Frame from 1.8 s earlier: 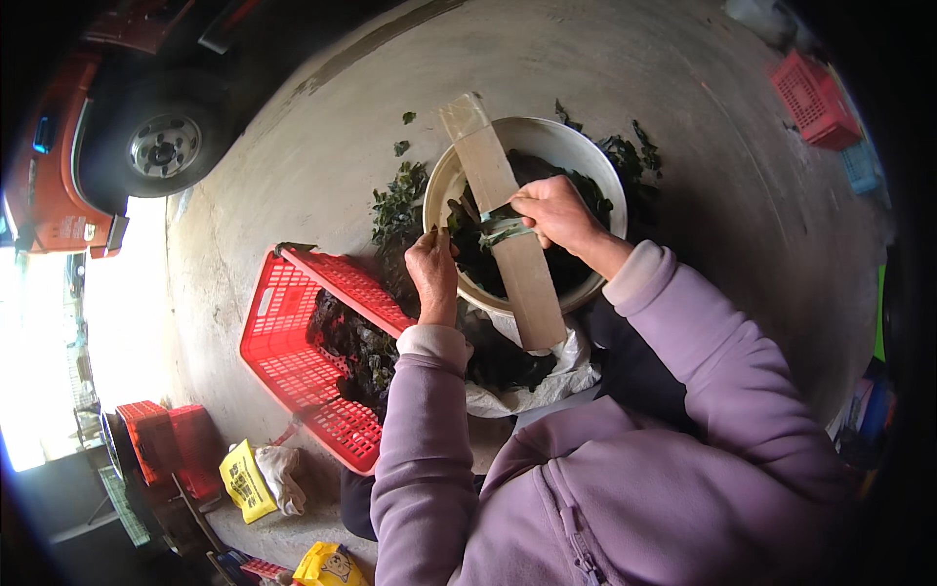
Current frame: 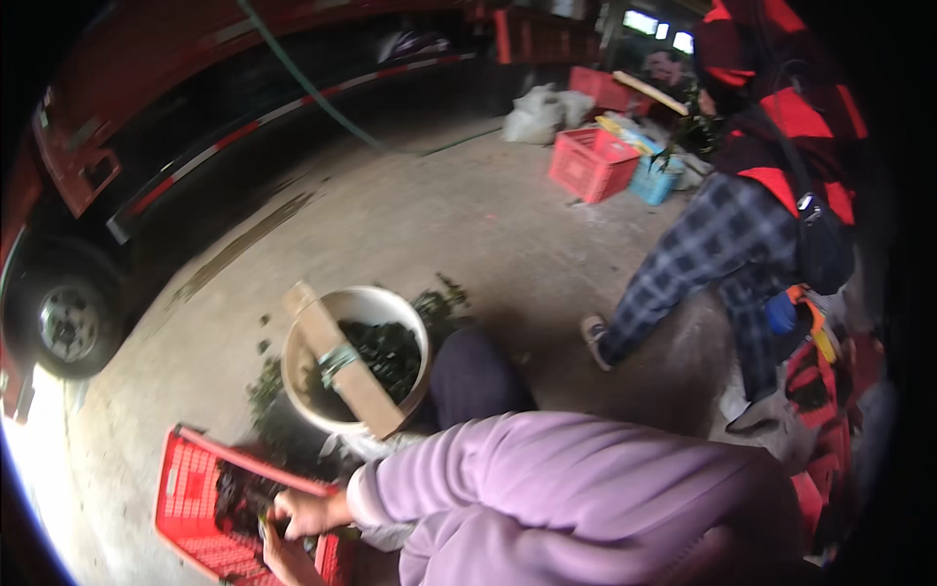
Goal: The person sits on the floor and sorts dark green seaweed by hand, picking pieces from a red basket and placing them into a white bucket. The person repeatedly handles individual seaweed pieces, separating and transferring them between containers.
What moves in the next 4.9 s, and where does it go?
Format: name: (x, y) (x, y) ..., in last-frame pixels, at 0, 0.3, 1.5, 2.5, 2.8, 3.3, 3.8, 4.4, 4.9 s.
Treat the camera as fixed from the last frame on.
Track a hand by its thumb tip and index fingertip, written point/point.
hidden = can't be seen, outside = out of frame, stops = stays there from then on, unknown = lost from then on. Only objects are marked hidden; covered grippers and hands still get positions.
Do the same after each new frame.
long dark green seaweed strip: (268, 514) (263, 527) (259, 537) (229, 524) (235, 526) (225, 509) (144, 507) (158, 496) (175, 467)
left hand: (269, 518)/(279, 504) (207, 535)/(212, 520) (249, 543)/(244, 532) (236, 529)/(223, 529) (254, 534)/(253, 532) (273, 535)/(280, 533) (266, 533)/(275, 533) (223, 544)/(219, 537) (266, 514)/(252, 505)
right hand: (295, 530)/(288, 521) (295, 531)/(300, 530) (245, 526)/(249, 525) (227, 523)/(237, 526) (217, 514)/(224, 516) (181, 483)/(188, 488) unknown

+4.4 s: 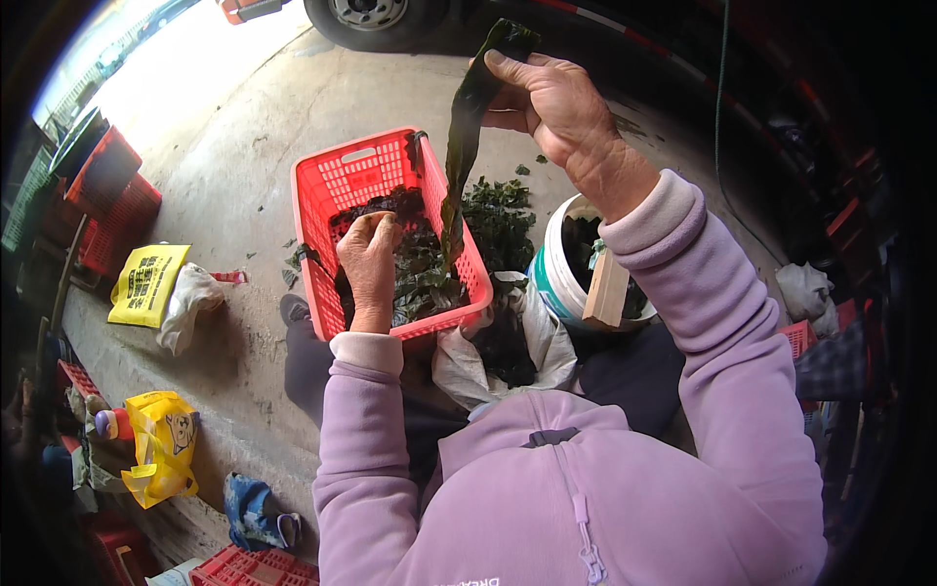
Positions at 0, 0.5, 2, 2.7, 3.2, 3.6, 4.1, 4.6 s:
long dark green seaweed strip: (464, 129) (489, 139) (468, 107) (540, 194) (561, 242) (577, 271) (544, 290) (528, 310)
left hand: (390, 225)/(390, 218) (447, 252)/(440, 235) outside (474, 293)/(434, 291) (503, 224)/(523, 223) (575, 297)/(577, 288) (535, 297)/(544, 275) (529, 301)/(519, 282)
right hand: (494, 54)/(482, 62) (559, 25)/(542, 26) (522, 188)/(512, 212) (565, 144)/(557, 147) (607, 234)/(592, 240) (584, 248)/(562, 244) (554, 277)/(545, 286) (542, 298)/(543, 311)

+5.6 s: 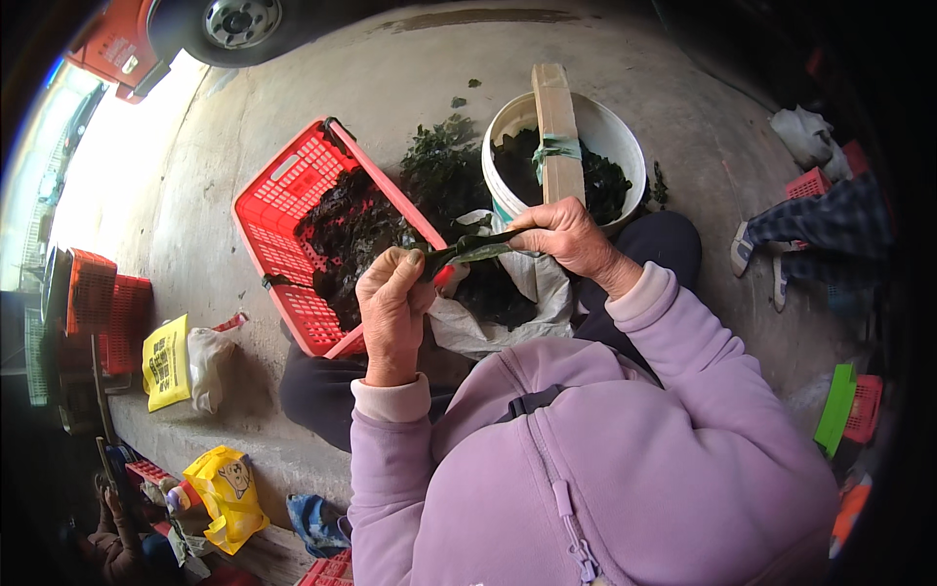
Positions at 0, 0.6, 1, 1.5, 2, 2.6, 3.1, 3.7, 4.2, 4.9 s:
long dark green seaweed strip: (468, 249) (550, 194) (552, 204) (529, 204) (550, 205) (438, 201) (373, 140) (308, 172) (475, 197) (473, 246)
left hand: (414, 252)/(417, 261) (526, 179)/(521, 161) (523, 151)/(517, 149) (502, 152)/(498, 144) (558, 152)/(565, 138) (436, 195)/(446, 197) (404, 233)/(413, 236) (347, 217)/(437, 202) (396, 206)/(421, 185) (472, 264)/(473, 266)
right hand: (508, 244)/(504, 239) (575, 157)/(577, 163) (558, 144)/(569, 154) (551, 141)/(553, 153) (545, 123)/(540, 127) (444, 151)/(436, 183) (291, 44)/(305, 67) (298, 49)/(295, 77) (544, 160)/(529, 168) (464, 219)/(449, 227)

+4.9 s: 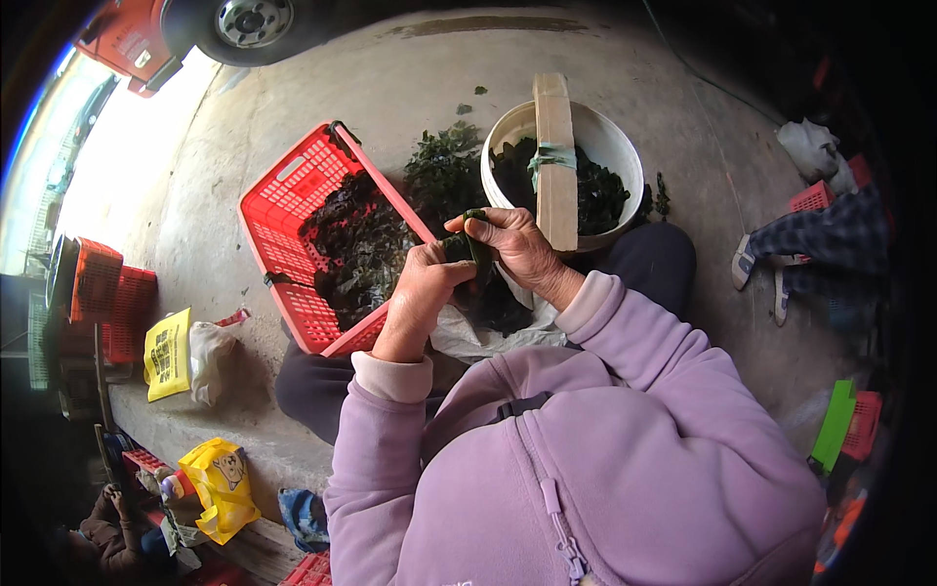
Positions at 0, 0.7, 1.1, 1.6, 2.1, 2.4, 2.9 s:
long dark green seaweed strip: (474, 249) (485, 266) (481, 279) (478, 264) (505, 226) (519, 234) (533, 222)
left hand: (473, 266)/(474, 269) (476, 273)/(466, 257) (472, 268)/(462, 249) (467, 261)/(457, 270) (472, 211)/(466, 224) (495, 227)/(494, 240) (476, 216)/(479, 226)
right hand: (466, 222)/(451, 229) (475, 247)/(477, 264) (496, 270)/(497, 283) (489, 263)/(485, 268) (530, 216)/(527, 217) (520, 236)/(519, 234) (577, 201)/(578, 207)

